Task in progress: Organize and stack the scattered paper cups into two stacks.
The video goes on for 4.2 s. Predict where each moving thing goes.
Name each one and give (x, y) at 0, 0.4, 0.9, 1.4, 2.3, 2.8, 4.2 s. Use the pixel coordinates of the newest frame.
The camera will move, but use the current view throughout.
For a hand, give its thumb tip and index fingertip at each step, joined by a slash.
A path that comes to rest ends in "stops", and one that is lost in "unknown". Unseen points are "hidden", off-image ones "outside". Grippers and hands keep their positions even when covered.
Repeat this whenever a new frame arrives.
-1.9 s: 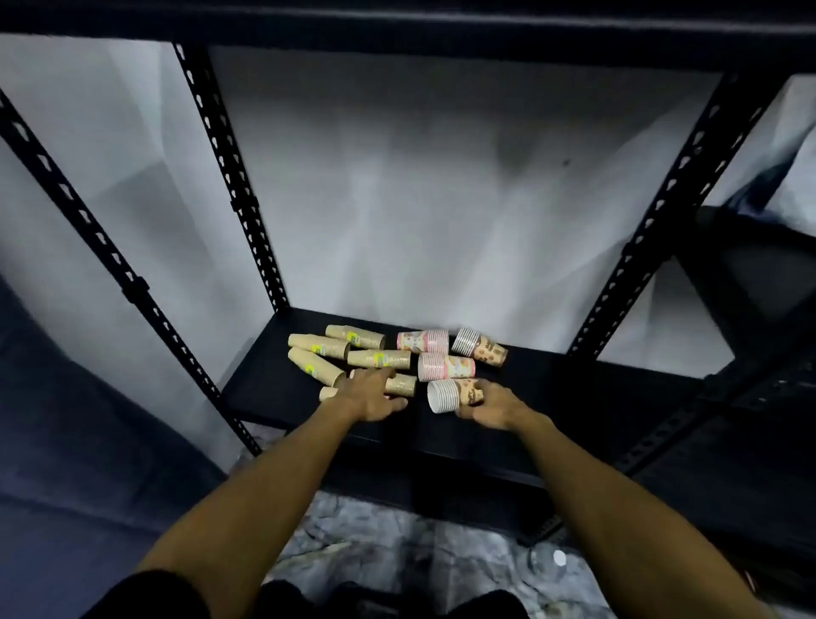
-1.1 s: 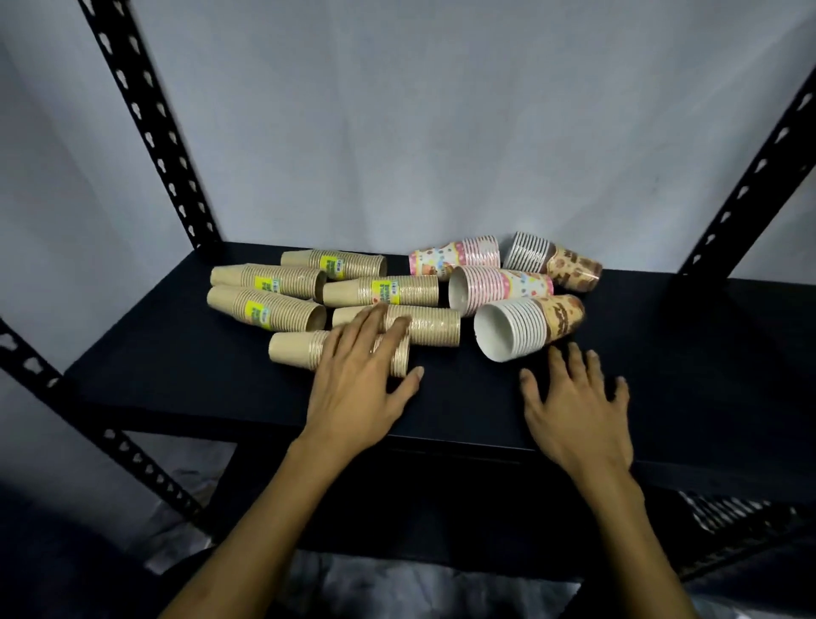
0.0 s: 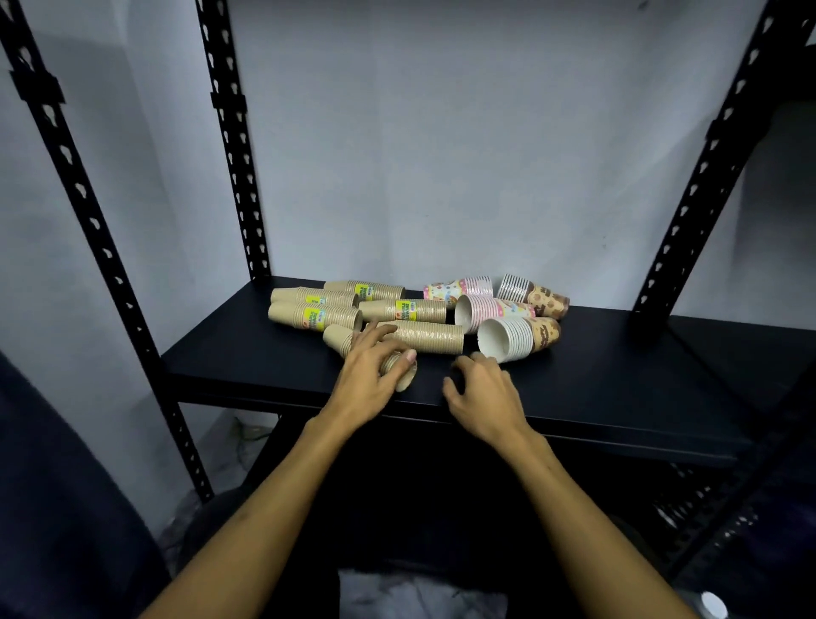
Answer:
tan paper cup stack with yellow label: (367, 356) (360, 357) (366, 361) (377, 339) (374, 314) (374, 311) (364, 320)
tan paper cup stack with yellow label: (418, 337) (410, 332) (395, 343) (395, 332) (415, 318) (411, 317) (400, 320)
left hand: (411, 352)/(412, 351) (387, 348)/(385, 345) (387, 352)/(337, 346) (396, 363)/(360, 327) (386, 341)/(364, 320) (389, 345)/(365, 319) (368, 354)/(353, 323)
right hand: (446, 378)/(457, 378) (425, 344)/(429, 326) (404, 348)/(418, 334) (408, 348)/(411, 328) (404, 353)/(420, 326) (398, 344)/(422, 320) (391, 355)/(401, 319)

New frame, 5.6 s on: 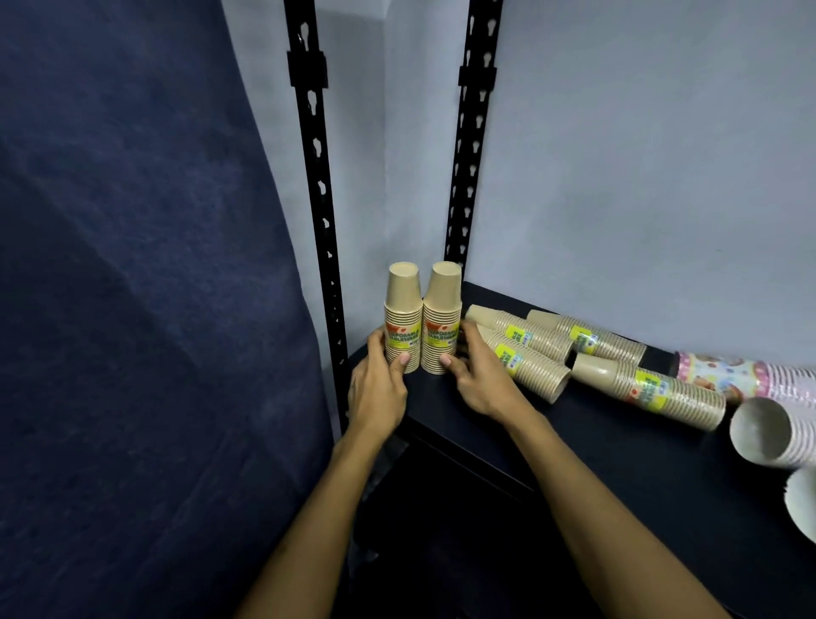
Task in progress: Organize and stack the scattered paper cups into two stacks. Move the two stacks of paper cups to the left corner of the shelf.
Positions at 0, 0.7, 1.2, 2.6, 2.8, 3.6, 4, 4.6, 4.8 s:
tan paper cup stack with yellow label: (519, 362) (519, 362) (519, 362) (529, 361) (529, 356) (595, 357) (595, 364) (588, 363) (588, 363)
tan paper cup stack with yellow label: (648, 391) (648, 391) (648, 391) (638, 388) (637, 388) (636, 365) (640, 371) stops
left hand: (403, 352)/(388, 330) (398, 355)/(387, 329) (417, 383)/(375, 350) (544, 357)/(498, 371) (554, 343)/(496, 360) (601, 396)/(573, 343) (595, 408)/(569, 342) (599, 419)/(562, 356) (589, 419)/(569, 352)
right hand: (443, 356)/(446, 323) (443, 358)/(447, 326) (455, 399)/(465, 364) (630, 401)/(656, 378) (640, 397)/(660, 376) (614, 386)/(641, 366) (608, 407)/(643, 371) (604, 420)/(629, 377) (611, 424)/(629, 381)

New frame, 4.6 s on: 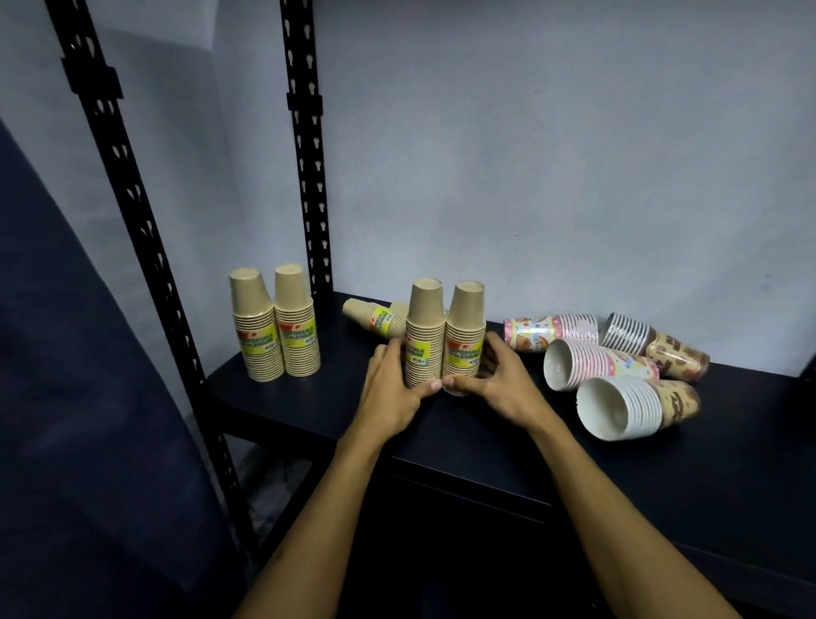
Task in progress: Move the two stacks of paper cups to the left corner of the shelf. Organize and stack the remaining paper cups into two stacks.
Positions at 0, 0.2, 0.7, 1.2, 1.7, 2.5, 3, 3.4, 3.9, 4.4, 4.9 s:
tan paper cup stack with yellow label: (425, 334) (425, 335) (423, 336) (411, 344) (267, 363) (252, 341) (255, 334) (261, 329) stops
tan paper cup stack with yellow label: (464, 338) (464, 338) (462, 341) (452, 345) (315, 355) (294, 334) (295, 326) (302, 322) stops
tan paper cup stack with yellow label: (380, 319) (380, 319) (380, 319) (380, 319) (380, 319) (380, 319) (380, 319) (380, 319) (380, 319) (390, 319) (411, 315)
left hand: (443, 382)/(410, 336) (436, 385)/(414, 331) (438, 386)/(410, 337) (430, 396)/(401, 353) (305, 415)/(261, 376) (285, 387)/(247, 365) (286, 385)/(253, 367) (284, 387)/(235, 374) (373, 412)/(350, 394) (400, 309)/(371, 325) (420, 310)/(396, 308)
right hand: (445, 381)/(462, 342) (454, 384)/(463, 346) (451, 382)/(463, 346) (445, 391)/(447, 351) (310, 406)/(333, 366) (296, 375)/(312, 349) (300, 368)/(310, 340) (311, 385)/(334, 358) (420, 401)/(426, 377) (455, 330)/(467, 309) (445, 326)/(463, 330)

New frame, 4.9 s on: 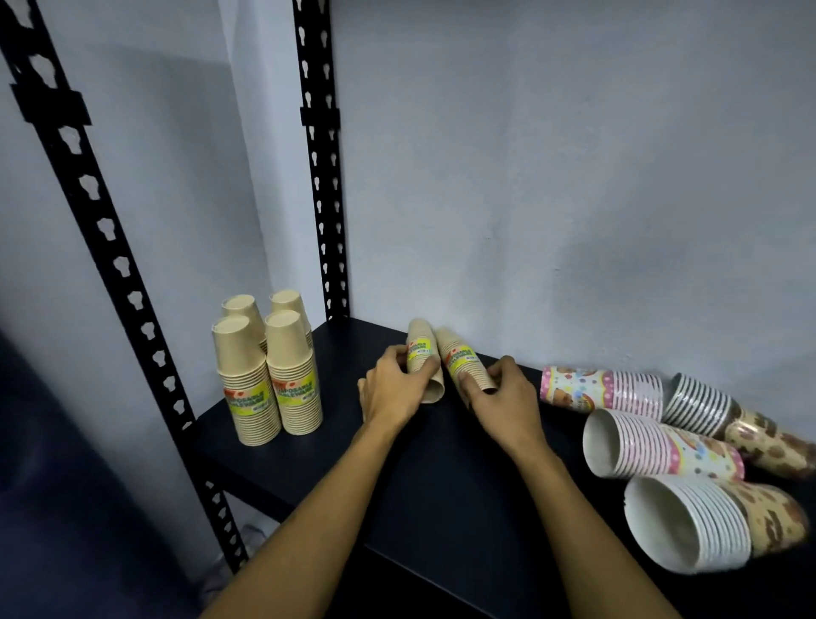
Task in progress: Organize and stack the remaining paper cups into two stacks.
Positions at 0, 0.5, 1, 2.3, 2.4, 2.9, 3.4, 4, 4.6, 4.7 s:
tan paper cup stack with yellow label: (425, 359) (440, 351) (442, 349) (441, 350) (440, 352) (361, 404) (241, 427) (252, 396) (256, 404) (256, 404)
tan paper cup stack with yellow label: (465, 364) (474, 361) (481, 352) (481, 358) (481, 360) (410, 406) (302, 414) (299, 392) stops
left hand: (435, 354)/(410, 347) (459, 374)/(428, 343) (455, 396)/(432, 346) (453, 403)/(436, 356) (452, 405)/(435, 358) (380, 463)/(353, 405) (269, 485)/(228, 425) (274, 454)/(240, 409) (269, 479)/(214, 431) (285, 505)/(244, 457)
right hand: (463, 375)/(485, 381) (471, 370)/(486, 365) (475, 396)/(485, 365) (460, 408)/(479, 363) (459, 411)/(477, 365) (395, 470)/(403, 397) (287, 477)/(312, 408) (288, 451)/(310, 387) (321, 469)/(347, 407) (367, 480)/(386, 427)

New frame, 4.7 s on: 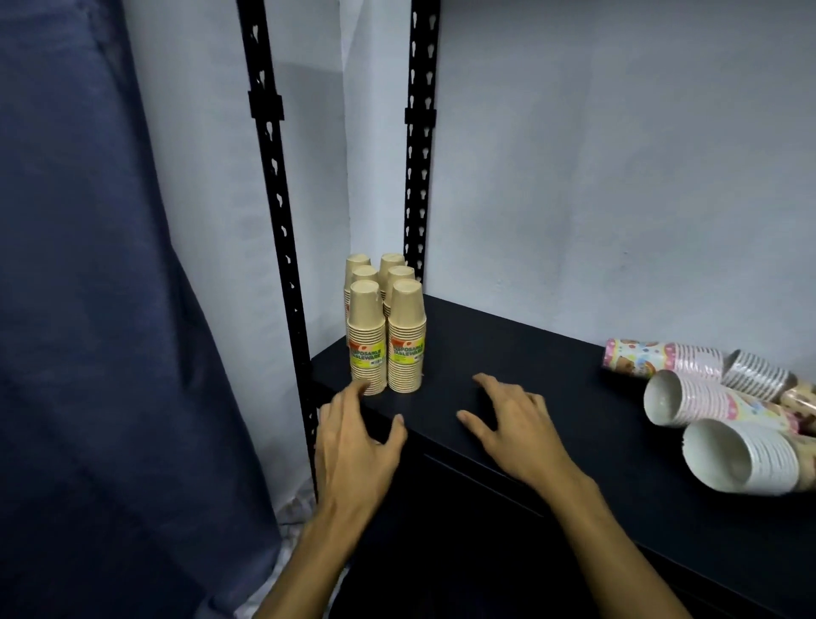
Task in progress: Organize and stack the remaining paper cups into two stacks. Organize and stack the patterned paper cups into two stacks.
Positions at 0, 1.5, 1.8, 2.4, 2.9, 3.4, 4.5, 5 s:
pink patterned paper cup stack: (719, 405) (706, 399) (704, 406) (700, 396) (697, 399) (697, 398) (693, 406) (614, 395)
brown patterned paper cup stack: (759, 458) (745, 456) (767, 455) (783, 439) (786, 443) (786, 443) (785, 448) (695, 427)
left hand: (401, 418)/(369, 380) (714, 415)/(679, 378) (711, 414)/(678, 380) (714, 454)/(678, 376) (711, 440)/(673, 376) (692, 427)/(672, 375) (690, 431)/(674, 384) (610, 422)/(597, 376)
right hand: (461, 408)/(474, 372) (799, 422)/(792, 454) (813, 434)/outside (791, 466)/outside (761, 473)/outside (750, 473)/(815, 442) (736, 478)/(807, 441) (646, 460)/(717, 424)

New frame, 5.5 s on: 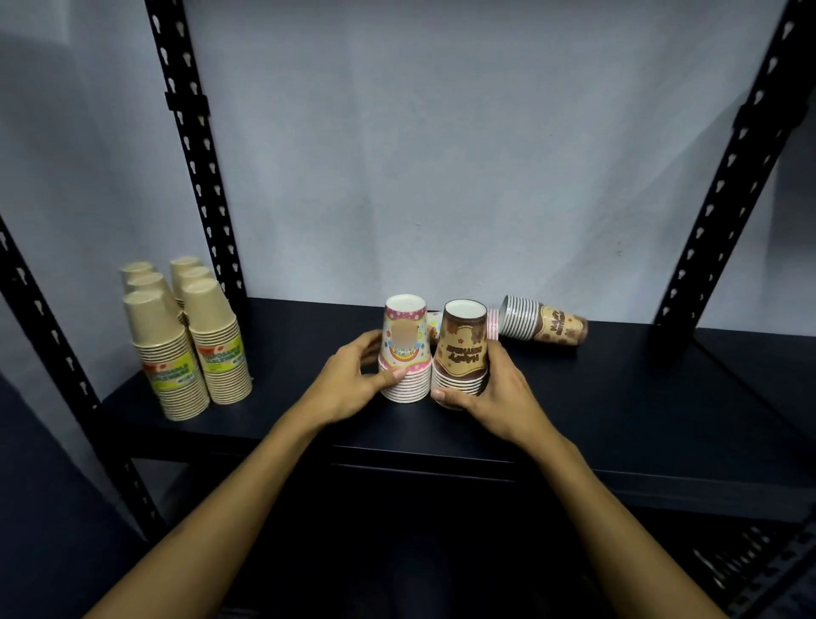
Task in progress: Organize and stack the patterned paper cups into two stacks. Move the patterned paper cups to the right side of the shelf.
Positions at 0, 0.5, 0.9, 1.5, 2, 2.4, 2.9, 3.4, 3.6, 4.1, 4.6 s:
pink patterned paper cup stack: (405, 348) (439, 351) (599, 363) (660, 351) stops
brown patterned paper cup stack: (460, 354) (495, 361) (668, 383) (729, 373) stops
pink patterned paper cup stack: (441, 323) (441, 323) (441, 323) (441, 323) (441, 323) (441, 323) (451, 289) (440, 280) (437, 272) (445, 270) (445, 278)
brown patterned paper cup stack: (543, 322) (543, 322) (543, 322) (543, 322) (543, 322) (543, 322) (539, 315) (514, 309) (510, 303) (496, 303) (490, 309)
left hand: (405, 373)/(391, 332) (440, 377)/(422, 338) (598, 392)/(576, 347) (661, 377)/(629, 335) (581, 422)/(563, 388) (450, 349)/(431, 334) (465, 334)/(436, 299) (436, 320)/(414, 292) (430, 317)/(414, 278) (444, 315)/(437, 266) (446, 339)/(432, 300)
right hand: (434, 391)/(462, 342) (474, 391)/(499, 347) (642, 416)/(682, 382) (699, 389)/(778, 379) (683, 447)/(724, 436) (525, 393)/(544, 390) (547, 311)/(578, 314) (523, 296)/(545, 296) (519, 295)/(537, 282) (498, 302)/(519, 259) (485, 335)/(503, 293)

